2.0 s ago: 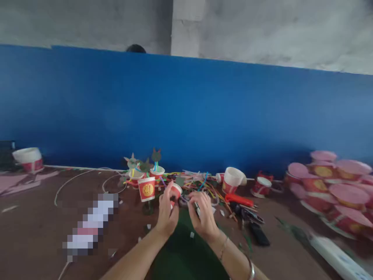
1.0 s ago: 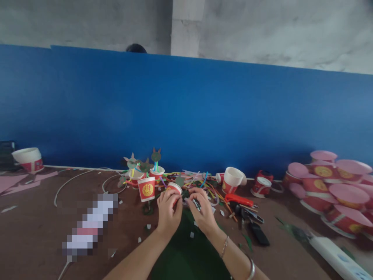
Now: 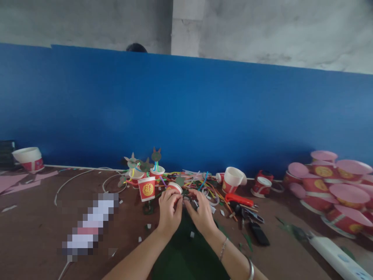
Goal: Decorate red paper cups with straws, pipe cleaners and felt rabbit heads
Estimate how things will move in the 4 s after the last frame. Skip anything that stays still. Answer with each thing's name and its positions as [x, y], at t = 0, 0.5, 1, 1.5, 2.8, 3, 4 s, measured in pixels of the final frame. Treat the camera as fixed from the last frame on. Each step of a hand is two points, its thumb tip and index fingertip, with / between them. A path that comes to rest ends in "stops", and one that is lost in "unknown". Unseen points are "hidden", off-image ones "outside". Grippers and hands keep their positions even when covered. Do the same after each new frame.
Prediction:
left hand: [180, 199]/[183, 199] [183, 205]/[186, 206] [185, 205]/[188, 207] [181, 201]/[183, 203] stops
right hand: [187, 200]/[189, 193] [189, 201]/[188, 209] [189, 200]/[189, 207] [192, 199]/[190, 201] [189, 202]/[185, 205] [188, 202]/[185, 205] [201, 196]/[199, 201]

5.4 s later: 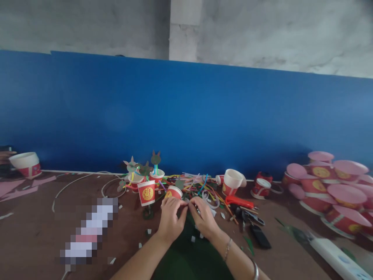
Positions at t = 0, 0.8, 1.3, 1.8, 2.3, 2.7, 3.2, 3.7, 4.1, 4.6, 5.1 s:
red paper cup with purple straws and dark green felt rabbit head: [173, 195] [178, 201] [183, 206] [182, 207] [181, 209] [181, 209] [181, 210] [180, 211] [180, 210] [178, 211] [174, 203]
left hand: [185, 207]/[187, 208] [166, 190]/[166, 191] [163, 188]/[163, 189] [165, 189]/[162, 190] [167, 189]/[164, 190] [167, 189]/[163, 191] [170, 188]/[168, 188] [172, 188]/[171, 190] [173, 189]/[170, 185] [174, 189]/[174, 189] [166, 187]/[165, 188]
right hand: [190, 203]/[190, 210] [183, 191]/[188, 201] [187, 196]/[191, 203] [187, 197]/[190, 204] [185, 198]/[189, 205] [184, 199]/[187, 206] [183, 203]/[185, 204] [180, 207]/[182, 204] [181, 207]/[182, 205] [180, 211]/[180, 208] [184, 215]/[186, 224]

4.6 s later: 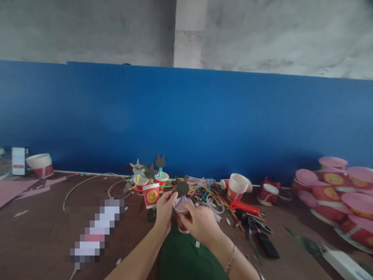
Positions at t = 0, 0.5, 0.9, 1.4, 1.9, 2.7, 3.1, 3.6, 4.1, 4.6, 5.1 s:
red paper cup with purple straws and dark green felt rabbit head: [182, 215] [178, 206] [179, 207] [186, 221] [187, 223] [188, 221] [187, 222] [190, 222] [188, 214] [188, 217] [189, 219]
left hand: [179, 193]/[178, 192] [170, 190]/[169, 191] [169, 190]/[168, 190] [182, 195]/[183, 196] [183, 196]/[184, 197] [184, 196]/[184, 198] [183, 196]/[184, 195] [185, 198]/[183, 201] [181, 194]/[182, 195] stops
right hand: [184, 215]/[185, 212] [188, 219]/[190, 228] [198, 195]/[196, 199] [194, 195]/[194, 203] [196, 197]/[196, 203] [196, 196]/[196, 201] [195, 195]/[191, 194] [193, 196]/[196, 205] [196, 196]/[189, 187] [194, 194]/[191, 195] [194, 195]/[194, 201]

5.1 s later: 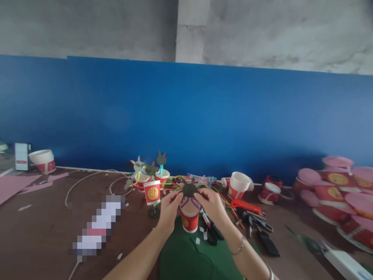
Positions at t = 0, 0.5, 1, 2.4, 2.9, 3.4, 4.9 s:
red paper cup with purple straws and dark green felt rabbit head: [190, 216] [191, 218] [191, 219] [194, 215] [189, 211] [185, 206] [186, 206]
left hand: [184, 194]/[184, 194] [187, 196]/[187, 190] [185, 195]/[185, 199] [200, 216]/[194, 192] [195, 207]/[188, 191] [188, 200]/[184, 186] [190, 205]/[183, 186]
right hand: [195, 193]/[195, 199] [196, 193]/[196, 199] [194, 195]/[192, 199] [200, 189]/[203, 197] [200, 188]/[197, 186] [198, 190]/[198, 197] [199, 200]/[202, 207]

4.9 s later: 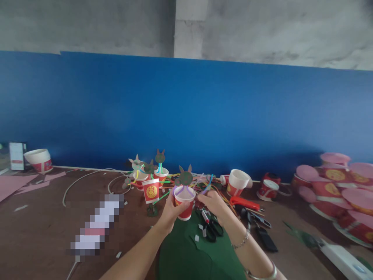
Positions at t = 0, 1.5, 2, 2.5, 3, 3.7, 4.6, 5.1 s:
red paper cup with purple straws and dark green felt rabbit head: [185, 204] [186, 208] [186, 208] [186, 208] [184, 205] [185, 204] [196, 207] [197, 214]
left hand: [189, 203]/[182, 184] [188, 204]/[189, 188] [187, 204]/[188, 190] [188, 204]/[188, 191] [186, 201]/[185, 189] [188, 201]/[185, 185] [184, 194]/[182, 190] [186, 195]/[181, 198]
right hand: [198, 198]/[201, 205] [194, 201]/[197, 205] [196, 203]/[197, 204] [197, 203]/[197, 202] [196, 201]/[197, 204] [188, 201]/[188, 189] [191, 204]/[193, 193] [190, 208]/[191, 203]

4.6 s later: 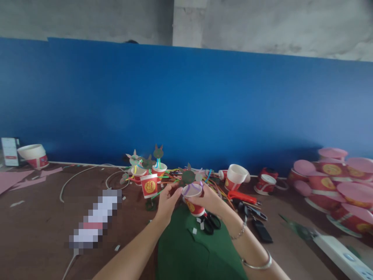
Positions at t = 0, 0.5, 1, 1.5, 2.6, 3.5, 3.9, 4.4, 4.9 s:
red paper cup with purple straws and dark green felt rabbit head: [194, 201] [195, 208] [193, 203] [194, 209] [193, 201] [193, 200] [192, 200] [189, 209] [188, 211]
left hand: [182, 188]/[181, 185] [184, 190]/[179, 192] [181, 185]/[179, 193] [181, 185]/[178, 195] [182, 190]/[182, 195] [181, 192]/[182, 197] [178, 188]/[183, 184] [184, 190]/[186, 182] [186, 192]/[188, 187]
right hand: [189, 199]/[191, 187] [188, 203]/[189, 197] [188, 204]/[191, 180] [186, 207]/[182, 189] [188, 194]/[188, 179] [188, 199]/[186, 178] [189, 194]/[192, 170] [185, 205]/[186, 176] [182, 205]/[179, 184]

